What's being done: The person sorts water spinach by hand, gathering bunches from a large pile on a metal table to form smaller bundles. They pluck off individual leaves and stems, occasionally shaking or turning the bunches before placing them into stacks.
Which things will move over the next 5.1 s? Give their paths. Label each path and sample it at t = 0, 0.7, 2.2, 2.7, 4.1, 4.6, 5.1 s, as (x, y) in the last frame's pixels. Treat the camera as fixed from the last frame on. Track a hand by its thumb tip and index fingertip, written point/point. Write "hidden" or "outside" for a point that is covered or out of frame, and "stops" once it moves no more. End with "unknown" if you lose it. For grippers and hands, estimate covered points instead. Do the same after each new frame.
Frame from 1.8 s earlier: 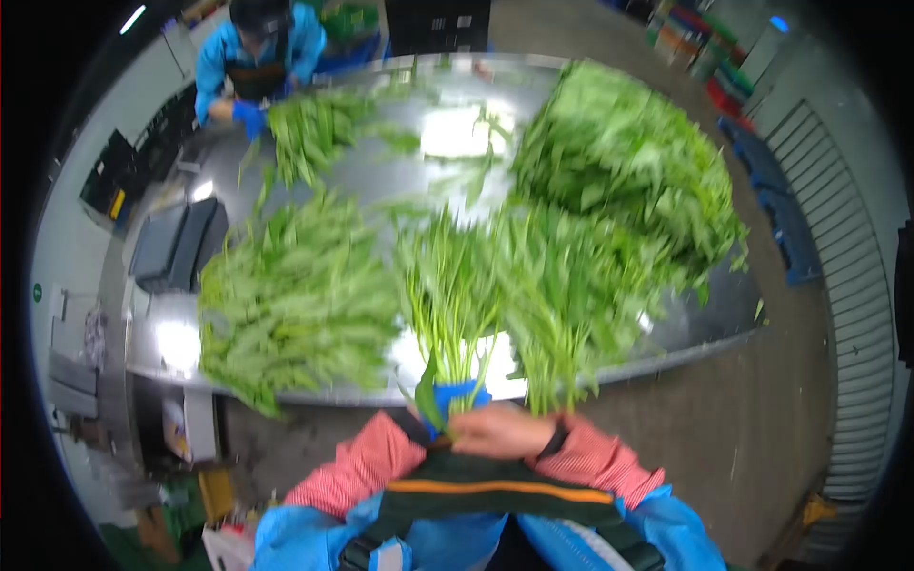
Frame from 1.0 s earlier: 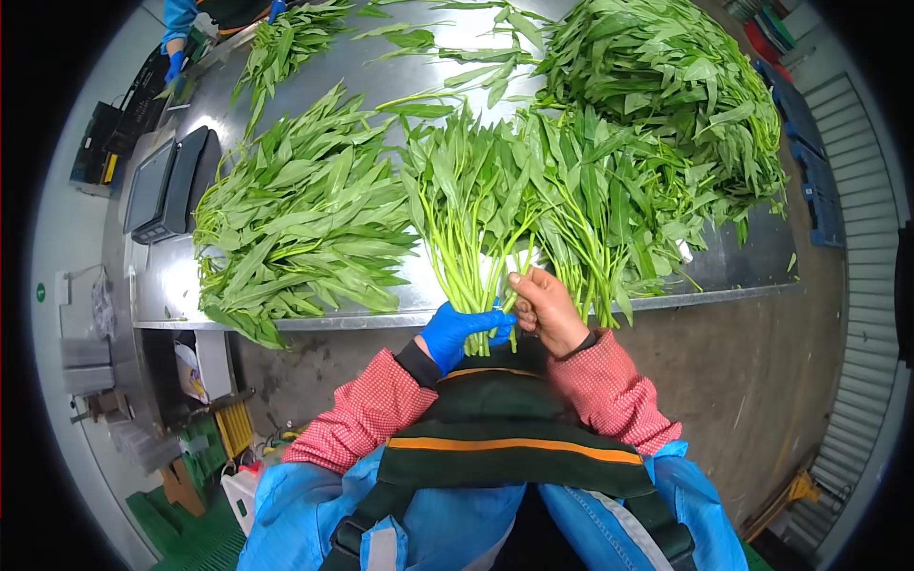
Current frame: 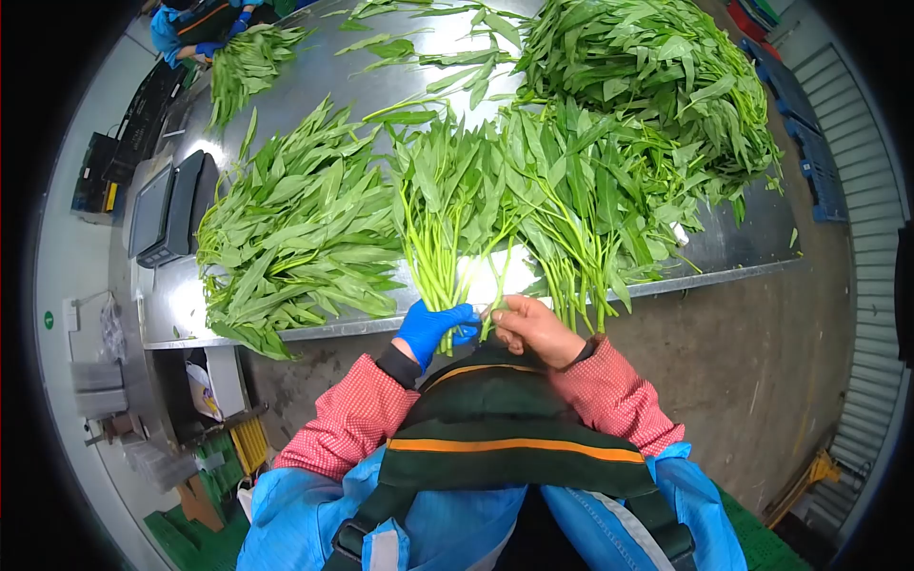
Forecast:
bunch of water spinach: (443, 203) (447, 206) (451, 205) (451, 200) (458, 219) (467, 223) (441, 211)
left hand: (468, 307)/(471, 309) (476, 303)/(480, 296) (473, 293)/(482, 278) (479, 281)/(489, 276) (498, 311)/(506, 297) (492, 311)/(503, 302) (491, 292)/(497, 277)
right hand: (494, 314)/(490, 319) (598, 316)/(590, 323) (484, 305)/(484, 297) (594, 274)/(608, 274) (525, 299)/(537, 304) (631, 252)/(624, 269) (547, 296)/(561, 295)

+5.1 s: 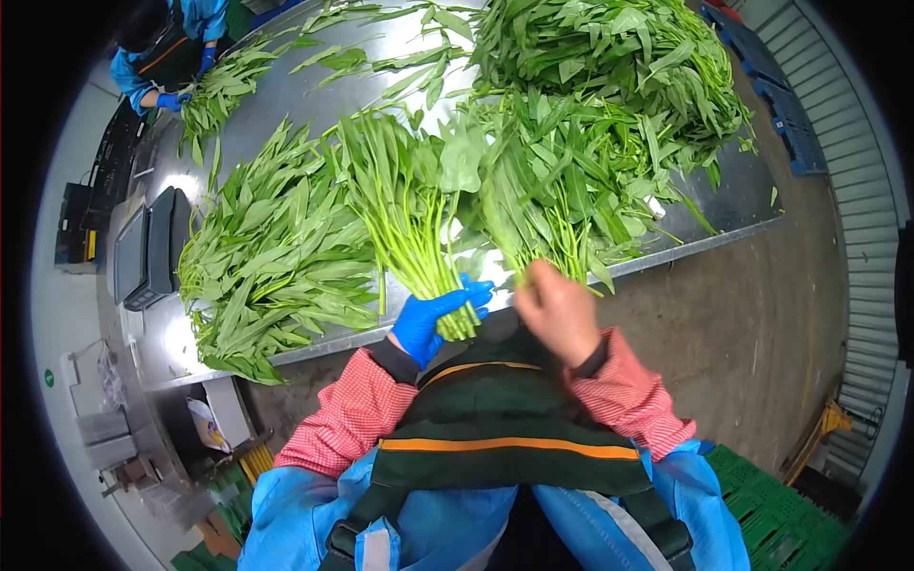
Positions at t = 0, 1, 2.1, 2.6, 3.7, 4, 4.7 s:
bunch of water spinach: (406, 217) (417, 230) (437, 228) (437, 225) (426, 232) (423, 233) (418, 231)
left hand: (465, 292)/(471, 275) (476, 312)/(483, 298) (488, 307)/(494, 297) (476, 308)/(485, 289) (473, 320)/(473, 298) (477, 322)/(479, 301) (456, 326)/(464, 302)
right hand: (522, 288)/(537, 285) (530, 281)/(534, 283) (653, 254)/(643, 256) (551, 295)/(563, 292) (483, 341)/(481, 297) (476, 293)/(493, 288) (467, 281)/(473, 286)

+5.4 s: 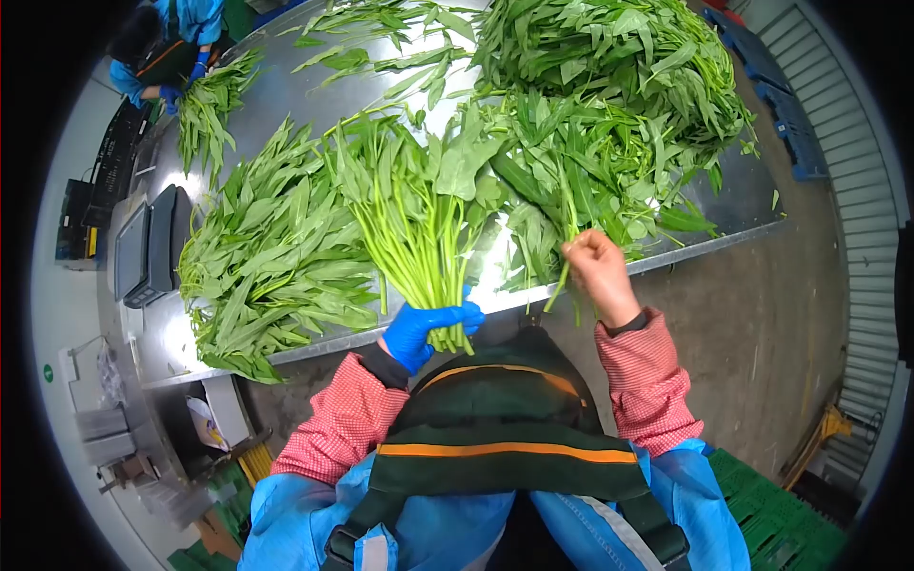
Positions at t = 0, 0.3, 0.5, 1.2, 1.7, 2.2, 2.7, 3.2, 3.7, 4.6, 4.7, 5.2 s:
bunch of water spinach: (410, 226) (437, 229) (431, 232) (416, 223) (421, 227) (419, 228) (421, 223) (424, 231) (438, 232) (437, 230) (434, 228) (434, 209)
left hand: (460, 314)/(467, 290) (486, 322)/(491, 299) (476, 323)/(482, 308) (460, 304)/(467, 287) (473, 307)/(477, 292) (468, 317)/(470, 298) (466, 315)/(468, 301) (469, 328)/(468, 307) (469, 327)/(476, 303) (472, 324)/(478, 303) (472, 325)/(477, 300) (477, 307)/(480, 294)
right hand: (565, 246)/(575, 256) (480, 298)/(495, 296) (549, 281)/(562, 284) (586, 292)/(589, 298) (509, 305)/(523, 299) (473, 306)/(481, 308) (447, 359)/(459, 349) (460, 321)/(469, 313) (554, 278)/(571, 275) (472, 314)/(488, 312) (468, 317)/(484, 311) (427, 379)/(432, 371)

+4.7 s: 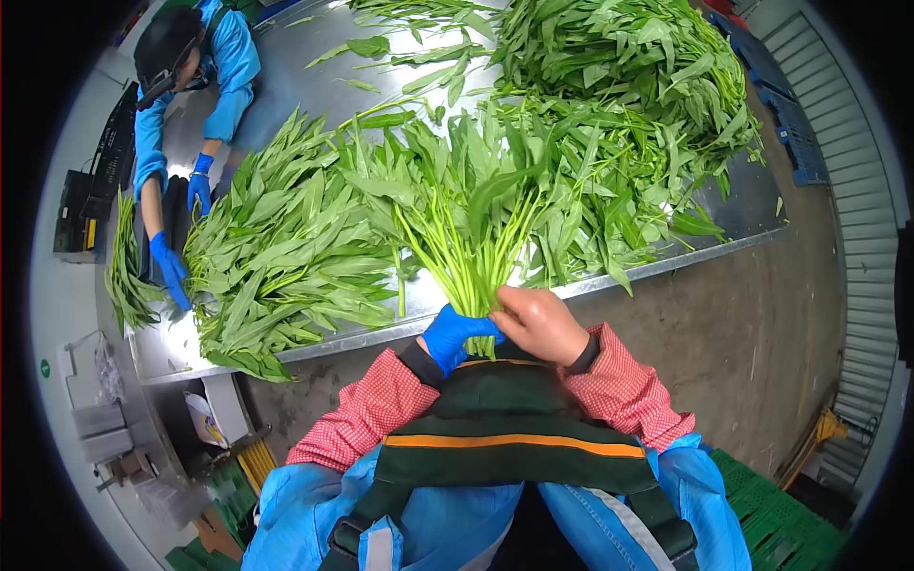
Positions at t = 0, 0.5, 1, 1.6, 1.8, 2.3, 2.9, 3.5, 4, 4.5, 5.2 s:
bunch of water spinach: (460, 226) (463, 207) (383, 150) (374, 197) (404, 215) (395, 184) (403, 217) (308, 166) (240, 25) (262, 126) (255, 123)
left hand: (497, 324)/(501, 299) (500, 306)/(503, 293) (376, 269)/(398, 236) (413, 278)/(422, 256) (450, 301)/(454, 281) (437, 302)/(426, 278) (283, 303)/(274, 251) (207, 205)/(209, 169) (193, 94)/(189, 73) (203, 177)/(207, 162) (322, 154)/(312, 95)
right hand: (496, 316)/(511, 310) (462, 379)/(466, 371) (419, 282)/(439, 275) (471, 241)/(482, 243) (455, 293)/(464, 286) (515, 273)/(522, 279) (523, 204)/(505, 205) (469, 146)/(470, 155) (402, 162)/(404, 167) (388, 174)/(385, 182) (420, 195)/(435, 193)

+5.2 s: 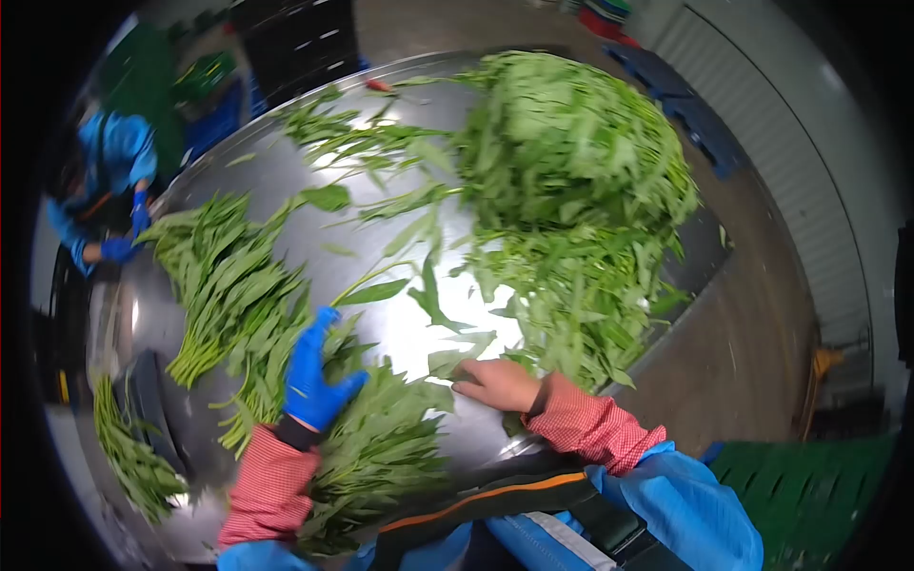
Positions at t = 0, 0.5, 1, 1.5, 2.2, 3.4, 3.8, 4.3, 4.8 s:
bunch of water spinach: hidden hidden hidden hidden (639, 156) (616, 140) (618, 144) (626, 195) (569, 254)
white-handled knife: hidden hidden hidden (729, 255) (654, 291) stops
heap of loose leaf scraps: (571, 300) (575, 311) (604, 295) (684, 261) (695, 234) stops
left hand: (362, 375)/(330, 313) (562, 334)/(529, 271) (623, 324)/(602, 265) (692, 282)/(701, 243) (664, 315)/(659, 309) (632, 330)/(622, 324) (686, 236)/(662, 223) (660, 216)/(661, 210) (616, 303)/(609, 288)
right hand: (462, 386)/(469, 375) (660, 301)/(662, 297) (689, 289)/(681, 273) (758, 260)/(752, 262) (692, 291)/(690, 276) (679, 160)/(675, 130) (688, 159)/(678, 133) (681, 243)/(690, 201) (642, 328)/(645, 278)

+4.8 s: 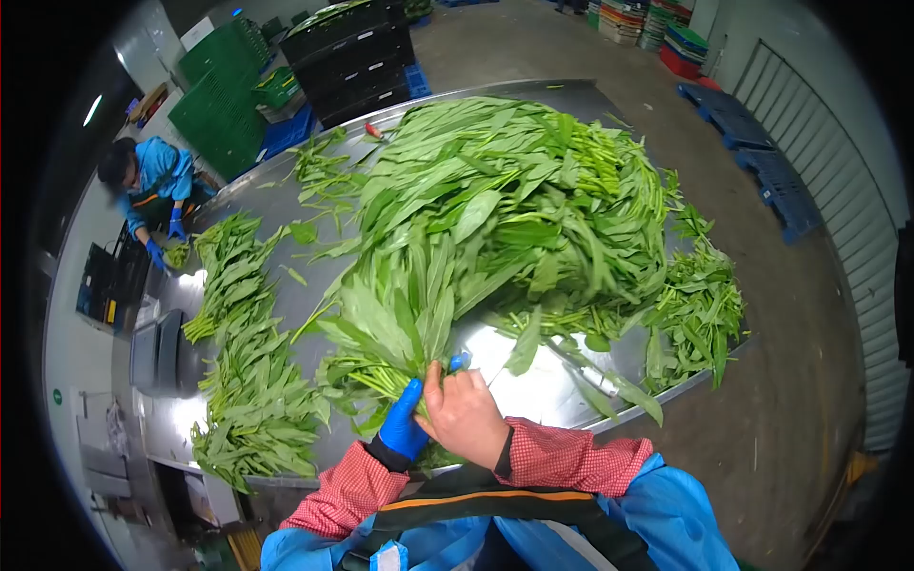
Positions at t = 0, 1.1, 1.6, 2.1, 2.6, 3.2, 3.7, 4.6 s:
bunch of water spinach: (404, 321) (362, 378) (421, 402) (435, 411) (371, 358) (406, 368) (416, 357) (376, 355)
left hand: (415, 382)/(439, 366) (408, 430)/(431, 397) (442, 398)/(437, 366) (471, 391)/(483, 375) (444, 370)/(443, 340) (388, 300)/(406, 289) (412, 413)/(392, 356) (340, 394)/(316, 352)
right hand: (424, 417)/(435, 367) (408, 441)/(398, 436) (583, 378)/(591, 370) (518, 390)/(512, 379) (531, 381)/(527, 367) (456, 375)/(474, 306) (414, 378)/(402, 374) (485, 316)/(465, 316)

